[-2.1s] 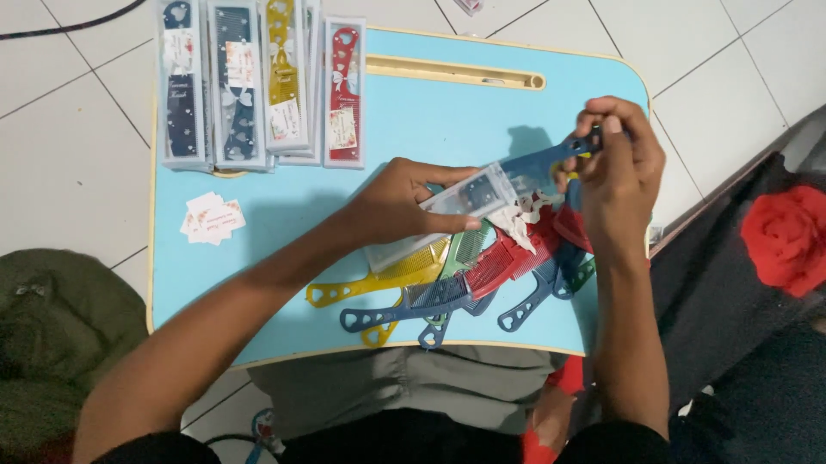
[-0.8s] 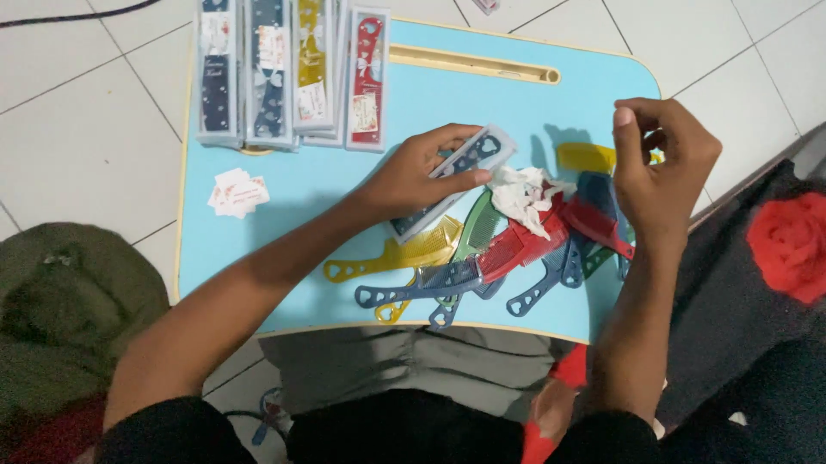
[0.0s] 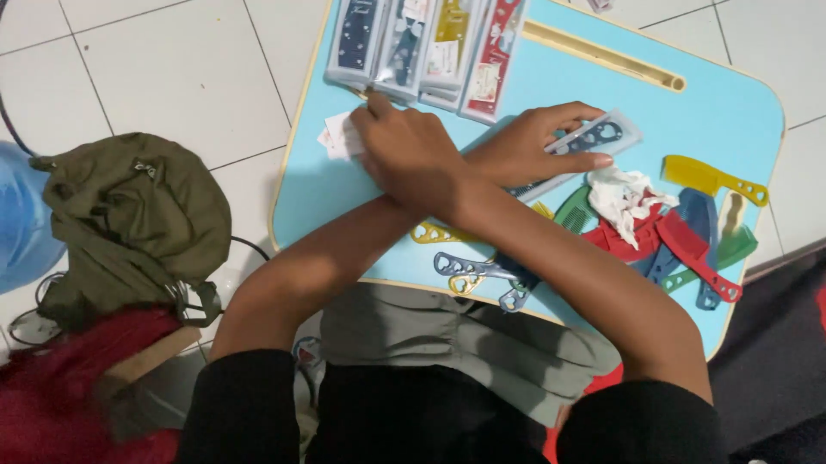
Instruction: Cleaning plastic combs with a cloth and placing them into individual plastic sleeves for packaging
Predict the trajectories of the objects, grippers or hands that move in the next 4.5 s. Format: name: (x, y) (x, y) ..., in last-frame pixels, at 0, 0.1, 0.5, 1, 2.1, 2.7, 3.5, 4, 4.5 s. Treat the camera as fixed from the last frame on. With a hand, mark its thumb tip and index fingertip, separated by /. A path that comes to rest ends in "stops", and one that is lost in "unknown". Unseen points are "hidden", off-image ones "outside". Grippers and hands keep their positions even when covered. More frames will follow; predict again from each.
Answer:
clear plastic sleeve box: (568, 153) (571, 158) (575, 155) (585, 193) (591, 178) (590, 181) (584, 174) (587, 178) (596, 178)
dark blue plastic comb: (568, 153) (571, 156) (575, 153) (586, 188) (592, 177) (591, 178) (581, 173) (584, 178) (596, 176)
small white printed card: hidden hidden (356, 154) (736, 141) (661, 162) (643, 174) (621, 162) (609, 171) hidden
left hand: (603, 161)/(609, 118) (606, 160)/(611, 117) (601, 169)/(609, 123) (600, 215)/(638, 158) (604, 197)/(630, 150) (604, 199)/(632, 148) (603, 185)/(630, 134) (583, 196)/(637, 139) (586, 185)/(637, 145)
right hand: (375, 148)/(372, 127) (380, 155)/(372, 123) (372, 158)/(385, 167) (755, 126)/(761, 112) (681, 153)/(698, 133) (666, 167)/(672, 153) (661, 171)/(666, 136) (649, 171)/(660, 118) (642, 188)/(648, 128)

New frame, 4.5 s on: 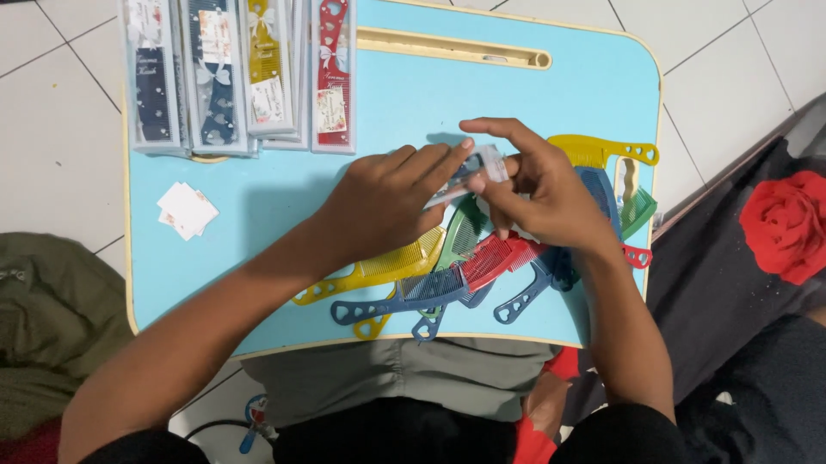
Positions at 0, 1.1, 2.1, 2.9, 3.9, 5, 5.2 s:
clear plastic sleeve box: (436, 187) (429, 173) (429, 172) (427, 167) (432, 170) stops
dark blue plastic comb: (436, 186) (429, 172) (429, 169) (427, 165) (432, 167) stops
left hand: (439, 192)/(464, 145) (455, 187)/(446, 131) (451, 185)/(444, 134) (449, 180)/(443, 130) (452, 183)/(449, 135) stops
right hand: (480, 189)/(464, 128) (506, 145)/(503, 135) (507, 146)/(508, 129) (500, 147)/(512, 136) (507, 151)/(517, 144) (521, 154)/(535, 122) (535, 143)/(543, 111)

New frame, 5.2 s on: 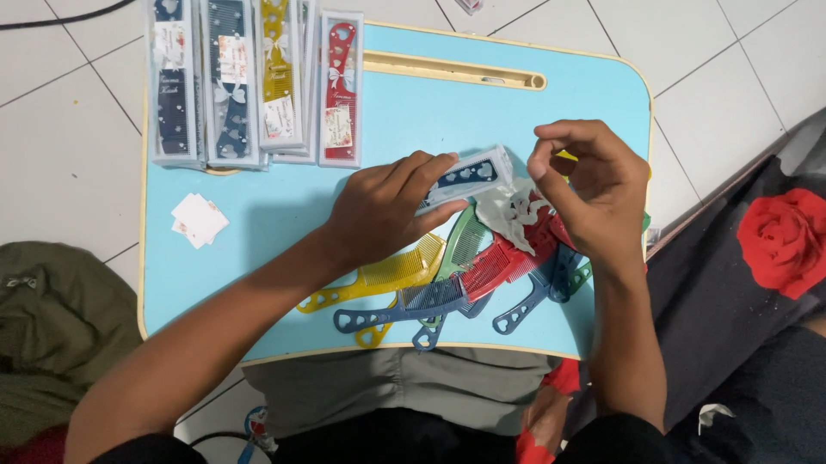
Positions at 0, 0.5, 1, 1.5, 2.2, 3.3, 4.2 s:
right hand: (531, 159)/(538, 130) (517, 159)/(514, 152) (524, 157)/(520, 158) (519, 159)/(513, 161) stops

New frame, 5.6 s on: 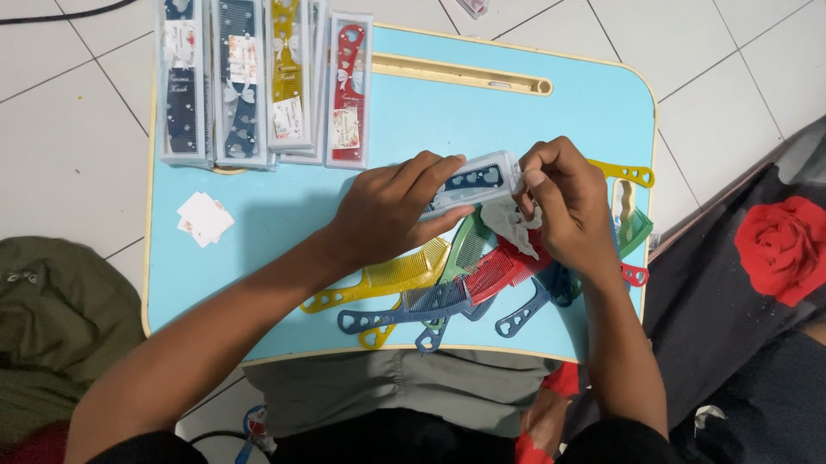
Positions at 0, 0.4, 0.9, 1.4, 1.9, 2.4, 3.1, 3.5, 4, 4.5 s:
clear plastic sleeve box: (439, 191) (440, 192) (438, 197) (430, 202) (432, 210) (434, 211) (427, 205) (418, 197) stops
dark blue plastic comb: (439, 188) (440, 190) (438, 194) (433, 200) (436, 209) (438, 210) (429, 204) (422, 196) stops
left hand: (456, 205)/(460, 158) (457, 208)/(461, 162) (461, 216)/(466, 164) (470, 224)/(479, 158) (478, 241)/(484, 183) (481, 245)/(490, 189) (478, 230)/(489, 178) (468, 210)/(476, 156) stops
right hand: (537, 166)/(524, 179) (536, 163)/(526, 172) (519, 170)/(502, 178) (505, 187)/(487, 193) (509, 198)/(495, 204) (503, 201)/(487, 209) (504, 195)/(490, 195) (499, 199)/(480, 181) (489, 209)/(474, 183) (477, 200)/(468, 191)

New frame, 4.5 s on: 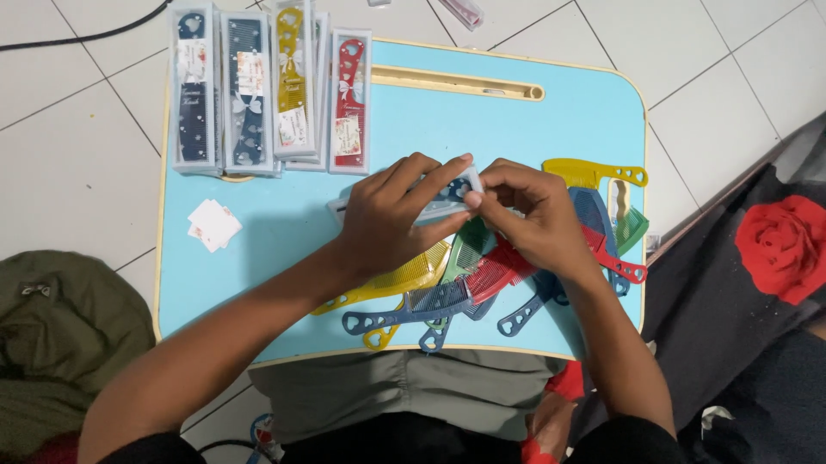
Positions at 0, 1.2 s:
clear plastic sleeve box: (413, 198) (462, 99)
dark blue plastic comb: (416, 197) (461, 99)
left hand: (463, 209)/(467, 160) (487, 276)/(510, 253)
right hand: (471, 200)/(462, 192) (466, 100)/(488, 44)

